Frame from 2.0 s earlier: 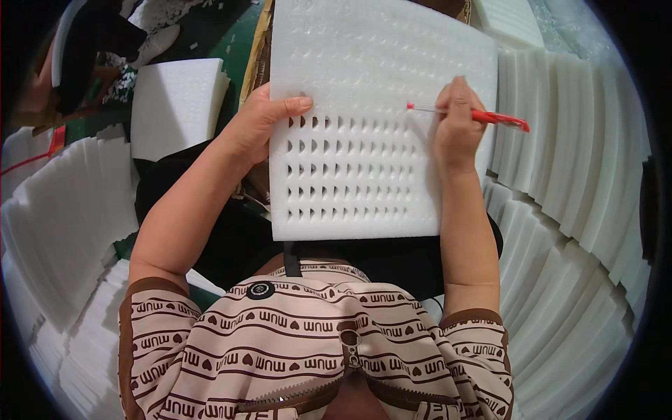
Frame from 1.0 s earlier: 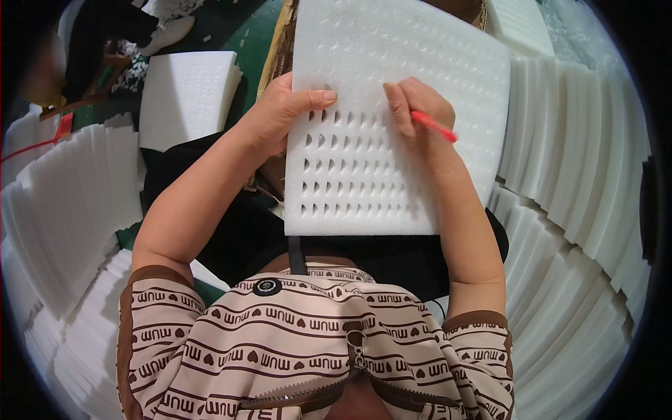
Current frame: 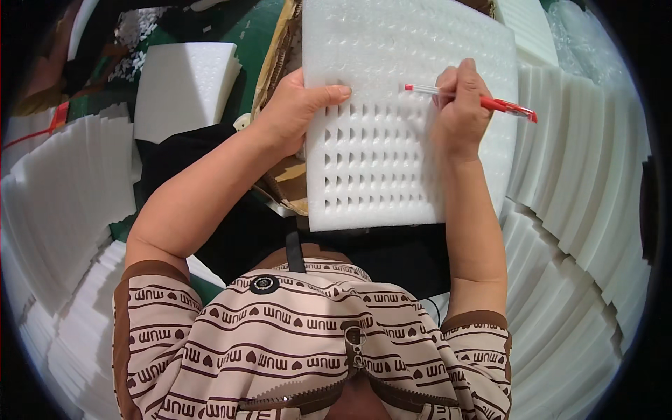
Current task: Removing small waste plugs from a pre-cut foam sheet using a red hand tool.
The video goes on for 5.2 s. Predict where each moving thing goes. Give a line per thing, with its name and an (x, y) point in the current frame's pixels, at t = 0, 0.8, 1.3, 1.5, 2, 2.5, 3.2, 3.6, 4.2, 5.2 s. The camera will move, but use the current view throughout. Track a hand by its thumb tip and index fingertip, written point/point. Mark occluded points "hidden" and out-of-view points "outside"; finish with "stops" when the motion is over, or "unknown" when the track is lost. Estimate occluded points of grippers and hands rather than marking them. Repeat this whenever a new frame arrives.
white perforated foam sheet: (410, 102) (408, 99) (412, 99) (410, 99) (413, 97) (410, 105) outside (414, 0) (416, 103) (405, 117)
red pen: (475, 100) (452, 101) (428, 115) (434, 103) (432, 99) (461, 111) (515, 116) (539, 157) (544, 170) (483, 120)
left hand: (350, 98)/(347, 85) (352, 102)/(349, 81) (361, 112)/(356, 79) (359, 114)/(356, 80) (365, 119)/(361, 78) (353, 95)/(359, 83) (258, 20)/(287, 8) (321, 137)/(326, 103) (321, 86)/(324, 67) (342, 108)/(345, 91)
right hand: (428, 70)/(420, 93) (420, 64)/(417, 96) (396, 74)/(395, 99) (389, 70)/(390, 99) (400, 64)/(396, 98) (463, 75)/(440, 108) (517, 84)/(493, 79) (537, 121)/(510, 110) (542, 133)/(521, 140) (447, 85)/(446, 115)

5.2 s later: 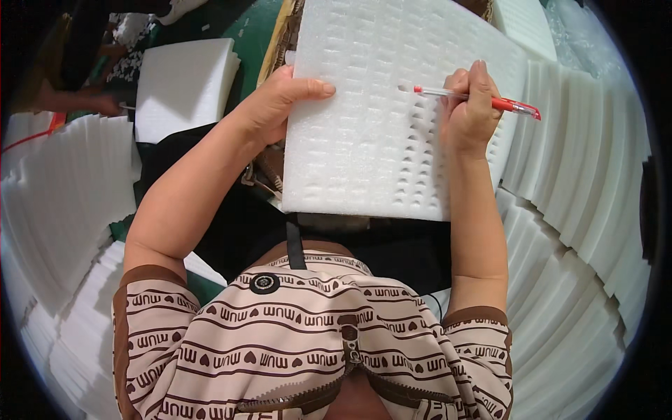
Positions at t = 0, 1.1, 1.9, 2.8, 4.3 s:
white perforated foam sheet: (401, 100) (396, 101) (393, 97) (397, 92) (394, 88)
red pen: (480, 100) (466, 121) (450, 138) (423, 135) (385, 174)
left hand: (337, 91)/(340, 77) (333, 89)/(334, 76) (328, 81)/(330, 67) (329, 88)/(325, 78) (333, 67)/(332, 62)
right hand: (442, 66)/(443, 97) (423, 94)/(426, 117) (412, 109)/(419, 140) (389, 112)/(405, 137) (370, 140)/(387, 159)

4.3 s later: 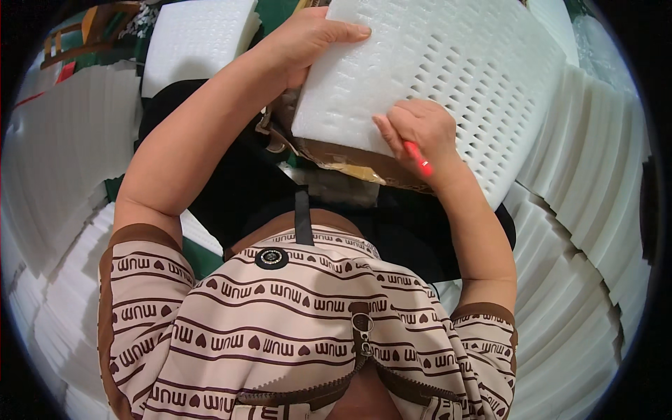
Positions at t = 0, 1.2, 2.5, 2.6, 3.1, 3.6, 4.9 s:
white perforated foam sheet: (436, 65) (433, 21) (439, 41) (442, 46) (441, 45) (440, 43) (447, 34)
red pen: (414, 152) (522, 123) (488, 124) (451, 134) (453, 121) (494, 109) (440, 86)
left hand: (377, 31)/(372, 29) (362, 34)/(362, 31) (370, 35)/(367, 34) (374, 37)/(370, 37) (380, 40)/(372, 37) (383, 47)/(373, 41) (387, 72)/(379, 57)
right hand: (403, 114)/(417, 137) (530, 90)/(499, 106) (465, 88)/(461, 112) (433, 91)/(437, 113) (427, 84)/(433, 106) (461, 75)/(457, 96) (428, 53)/(431, 84)

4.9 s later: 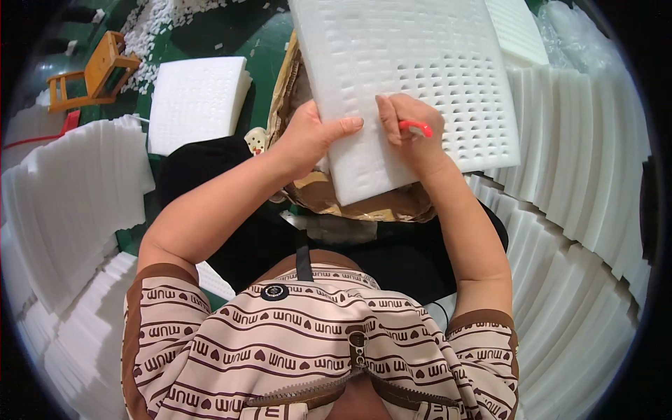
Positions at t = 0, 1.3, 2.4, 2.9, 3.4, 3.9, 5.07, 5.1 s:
white perforated foam sheet: (404, 76) (409, 86) (412, 98) (414, 100) stops
red pen: (405, 125) (461, 100) (432, 102) (413, 109) (438, 113) (432, 122) (408, 135) (401, 133)
left hand: (356, 122)/(351, 109) (361, 134)/(359, 115) (361, 118)/(353, 100) (363, 136)/(358, 106) (367, 138)/(361, 103) (367, 135)/(361, 104) (360, 101)/(363, 93) (358, 100)/(361, 93)
right hand: (389, 98)/(397, 124) (407, 78)/(408, 102) (403, 76)/(401, 100) (390, 79)/(395, 106) (397, 94)/(398, 116) (397, 90)/(403, 119) (394, 109)/(392, 130) (392, 108)/(390, 130)

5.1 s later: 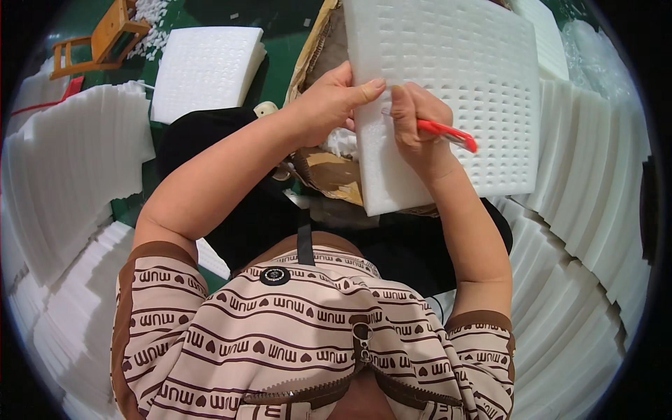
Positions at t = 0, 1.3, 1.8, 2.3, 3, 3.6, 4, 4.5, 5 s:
red pen: (426, 125) (474, 123) (467, 113) (445, 127) (438, 123) (470, 127) (472, 131) (440, 136) (474, 139)
left hand: (385, 84)/(387, 77) (383, 73)/(380, 68) (378, 68)/(381, 71) (382, 89)/(374, 84) (384, 88)/(374, 79) (378, 86)/(371, 77) (380, 85)/(372, 75) (382, 87)/(377, 76) (382, 84)/(375, 71)
right hand: (421, 97)/(415, 119) (428, 95)/(422, 114) (456, 80)/(437, 104) (425, 92)/(426, 114) (409, 89)/(411, 108) (429, 95)/(430, 115) (456, 98)/(442, 124) (416, 102)/(419, 130) (441, 107)/(437, 136)

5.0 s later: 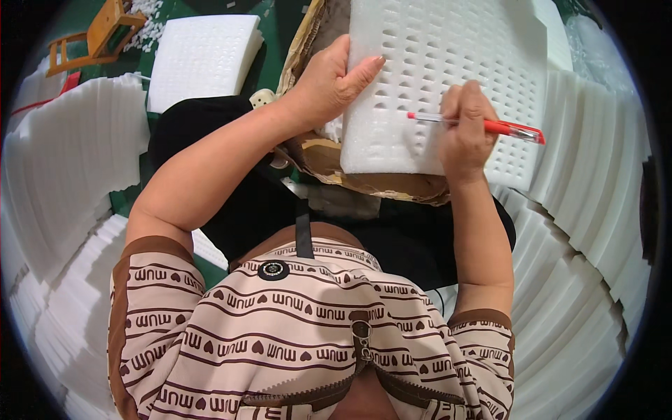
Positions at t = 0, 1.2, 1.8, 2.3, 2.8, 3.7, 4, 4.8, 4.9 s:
white perforated foam sheet: (447, 69) (460, 67) (463, 67) (458, 68) (461, 69) (460, 70) (460, 70) (451, 21) (442, 11)
red pen: (480, 125) (465, 110) (466, 120) (447, 132) (456, 132) (451, 135) (436, 137) (465, 145) (479, 153)
left hand: (383, 67)/(375, 55) (381, 89)/(374, 86) (386, 85)/(377, 79) (386, 81)/(378, 75) (385, 82)/(376, 77) (379, 79)/(376, 73) (380, 79)/(379, 72) (377, 70)/(373, 57) (373, 68)/(371, 54)
right hand: (446, 91)/(441, 122) (446, 76)/(430, 105) (431, 89)/(423, 103) (430, 95)/(426, 116) (417, 102)/(414, 121) (402, 101)/(407, 125) (395, 107)/(401, 125) (441, 115)/(433, 131) (476, 130)/(451, 129)

